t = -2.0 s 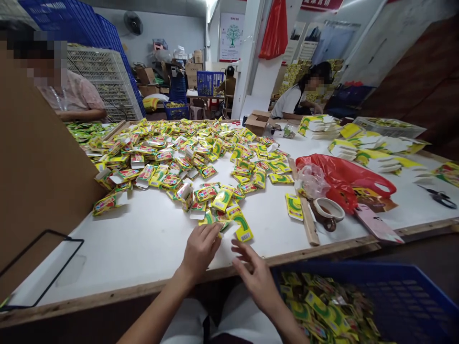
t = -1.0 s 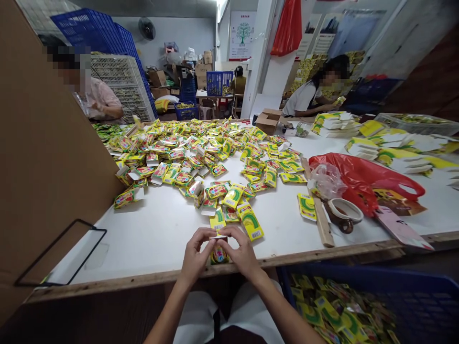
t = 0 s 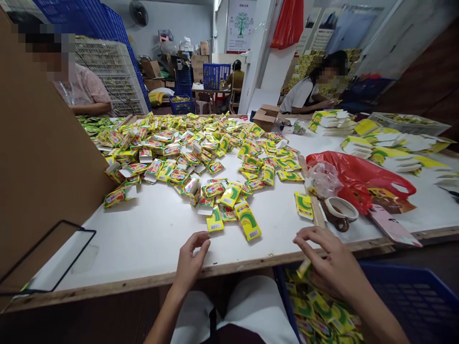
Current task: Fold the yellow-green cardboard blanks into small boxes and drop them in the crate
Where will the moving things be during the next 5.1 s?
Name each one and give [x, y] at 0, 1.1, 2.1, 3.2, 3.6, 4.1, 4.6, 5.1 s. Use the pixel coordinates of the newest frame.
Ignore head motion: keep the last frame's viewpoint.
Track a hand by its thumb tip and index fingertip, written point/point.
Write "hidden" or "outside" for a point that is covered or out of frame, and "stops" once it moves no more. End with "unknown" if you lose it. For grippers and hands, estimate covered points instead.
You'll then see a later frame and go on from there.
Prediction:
yellow-green small box: [248, 222] [224, 249] [222, 249] hidden hidden hidden hidden hidden
yellow-green small box: [214, 220] [214, 220] [214, 220] [218, 238] [221, 249] [221, 249] [221, 248] [255, 249]
left hand: [209, 242]/[210, 237] [218, 245]/[219, 235] [218, 234]/[219, 233] [210, 242]/[215, 237] [217, 241]/[215, 231] [214, 236]/[215, 228] [218, 231]/[217, 231] [211, 240]/[210, 230]
right hand: [294, 241]/[295, 244] [231, 242]/[225, 234] [226, 230]/[224, 232] [227, 233]/[231, 221] [227, 237]/[226, 227] [225, 232]/[222, 224] [222, 228]/[220, 230] [258, 235]/[253, 236]

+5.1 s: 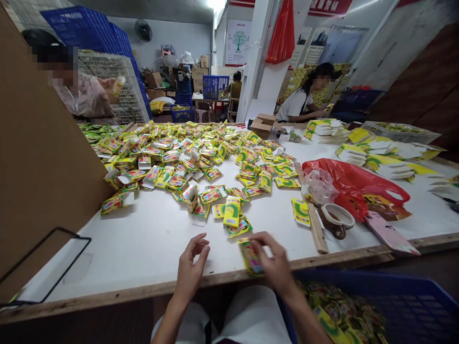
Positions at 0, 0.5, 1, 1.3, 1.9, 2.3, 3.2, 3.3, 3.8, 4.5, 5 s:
yellow-green small box: [232, 211] [232, 211] [206, 239] [214, 253] [220, 259] [221, 255] hidden hidden hidden hidden hidden
yellow-green small box: [240, 227] [240, 227] [240, 227] [240, 227] [240, 227] [240, 227] [239, 229] [233, 230] [219, 258] stops
left hand: [208, 247]/[208, 236] [211, 248]/[212, 245] [205, 241]/[200, 232] [213, 250]/[210, 236] [215, 245]/[215, 237] [217, 239]/[218, 239] [215, 248]/[216, 244] [212, 247]/[212, 245] [210, 246]/[210, 240] [213, 244]/[214, 241] [213, 247]/[216, 245]
right hand: [255, 242]/[250, 243] [227, 225]/[237, 209] [216, 244]/[211, 244] [220, 245]/[219, 231] [222, 242]/[218, 240] [222, 236]/[220, 238] [249, 239]/[239, 225] [239, 236]/[228, 223] [223, 246]/[220, 237] [221, 240]/[219, 241] [221, 245]/[218, 244]

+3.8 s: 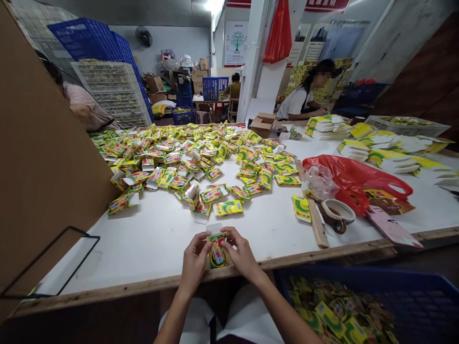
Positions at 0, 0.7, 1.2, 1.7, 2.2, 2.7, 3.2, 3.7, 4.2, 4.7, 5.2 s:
yellow-green small box: [228, 207] [228, 207] [228, 207] [228, 207] [228, 207] [217, 218] [211, 248] [211, 248] [209, 243] [243, 240] hidden
left hand: [211, 242]/[211, 236] [214, 239]/[215, 236] [214, 242]/[217, 240] [216, 249]/[219, 240] [214, 244]/[216, 240] [209, 240]/[203, 228] [211, 242]/[210, 233] [211, 241]/[211, 235] [212, 234]/[213, 235] [210, 245]/[210, 234] [194, 199]/[184, 192]
right hand: [223, 242]/[220, 233] [222, 235]/[219, 237] [222, 240]/[219, 240] [224, 240]/[221, 240] [259, 227]/[257, 219] [218, 225]/[217, 217] [221, 235]/[218, 233] [217, 236]/[214, 235] [217, 232]/[217, 235] [258, 234]/[253, 237] [231, 236]/[228, 237]

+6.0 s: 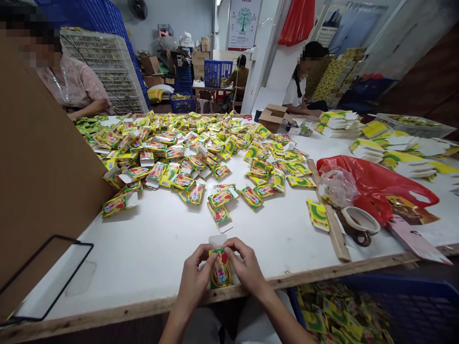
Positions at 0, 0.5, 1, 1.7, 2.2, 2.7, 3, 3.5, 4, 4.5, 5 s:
yellow-green small box: [220, 215] [220, 215] [220, 215] [220, 215] [228, 227] [226, 262] [230, 270] [230, 275] [230, 277] [253, 279] hidden
left hand: [216, 255]/[217, 253] [214, 253]/[215, 248] [217, 248]/[215, 247] [217, 255]/[217, 251] [210, 256]/[209, 244] [218, 257]/[212, 244] [222, 265]/[216, 248] [217, 254]/[216, 244] [221, 256]/[222, 252] [216, 261]/[214, 248] [213, 258]/[215, 255]
right hand: [227, 249]/[223, 250] [225, 251]/[222, 249] [223, 245]/[222, 245] [287, 241]/[285, 244] [241, 223]/[236, 226] [247, 244]/[244, 240] [237, 254]/[235, 246] [233, 250]/[228, 239] [228, 253]/[225, 251] [256, 252]/[251, 254] [237, 217]/[238, 208]

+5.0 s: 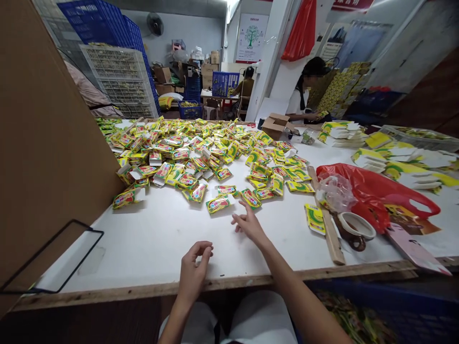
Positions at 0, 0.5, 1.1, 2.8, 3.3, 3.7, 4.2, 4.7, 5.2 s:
yellow-green small box: [219, 204] [217, 249] [224, 261] hidden hidden hidden hidden hidden hidden
bunch of yellow-green open boxes: [178, 159] [178, 159] [178, 159] [178, 159] [167, 156] [172, 167] [199, 183] [199, 185] [195, 183]
large brown cardboard box: [47, 162] [47, 162] [47, 162] [47, 162] [47, 162] [47, 162] [86, 95] [71, 97] [45, 99]
left hand: [211, 248]/[213, 247] [215, 248]/[210, 232] [218, 247]/[218, 239] [175, 193]/[176, 189] [136, 136]/[122, 137] [147, 139]/[137, 142] [186, 152]/[174, 150] [183, 157]/[180, 153] [189, 153]/[177, 150]
right hand: [235, 214]/[237, 207] [227, 240]/[225, 240] [228, 245]/[225, 238] [232, 201]/[230, 200] [165, 146]/[169, 141] [180, 152]/[183, 147] [214, 166]/[215, 160] [124, 157]/[127, 150] [94, 152]/[97, 147]

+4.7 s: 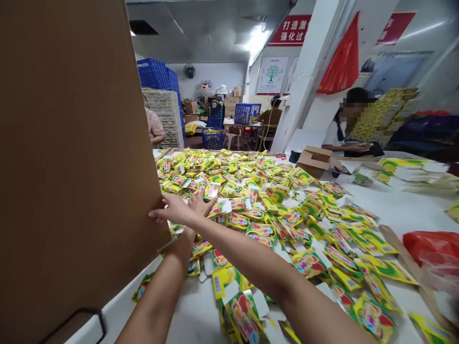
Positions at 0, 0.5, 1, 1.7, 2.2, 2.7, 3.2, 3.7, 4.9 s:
yellow-green small box: [229, 262] [229, 262] [229, 262] [229, 262] outside outside outside outside hidden
yellow-green small box: [245, 317] [245, 317] [245, 317] [245, 317] [245, 317] [245, 317] [245, 317] [245, 317] [245, 338]
bunch of yellow-green open boxes: [224, 235] [220, 234] [223, 239] [236, 282] [246, 277] stops
large brown cardboard box: [77, 177] [47, 177] hidden hidden hidden hidden hidden hidden hidden
left hand: [209, 201]/[205, 195] [217, 198]/[203, 191] [215, 216]/[213, 207] [224, 311]/[220, 285] outside outside outside outside outside
right hand: [142, 217]/[148, 202] [112, 203]/[118, 194] [168, 218]/[174, 212] [244, 285]/[241, 282] outside outside outside outside outside

